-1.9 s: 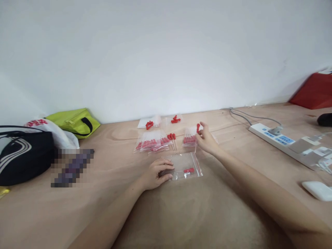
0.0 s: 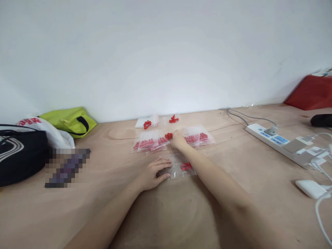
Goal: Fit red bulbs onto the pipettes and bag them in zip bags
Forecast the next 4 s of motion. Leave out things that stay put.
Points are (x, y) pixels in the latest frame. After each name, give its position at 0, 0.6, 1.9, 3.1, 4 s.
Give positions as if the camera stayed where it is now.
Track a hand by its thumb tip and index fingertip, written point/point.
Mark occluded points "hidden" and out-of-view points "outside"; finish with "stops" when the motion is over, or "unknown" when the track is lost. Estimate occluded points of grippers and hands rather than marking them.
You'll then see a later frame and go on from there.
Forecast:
glass pipette with red bulb: (172, 138) (209, 146) (190, 156) (180, 161) (180, 161)
glass pipette with red bulb: (170, 140) (170, 140) (170, 140) hidden (199, 149)
left hand: (170, 176)/(174, 167) (169, 175)/(174, 166) (169, 174)/(173, 161) (169, 174)/(174, 166) (169, 173)/(172, 159)
right hand: (171, 139)/(170, 136) (207, 143)/(213, 137) (193, 157)/(195, 155) unknown

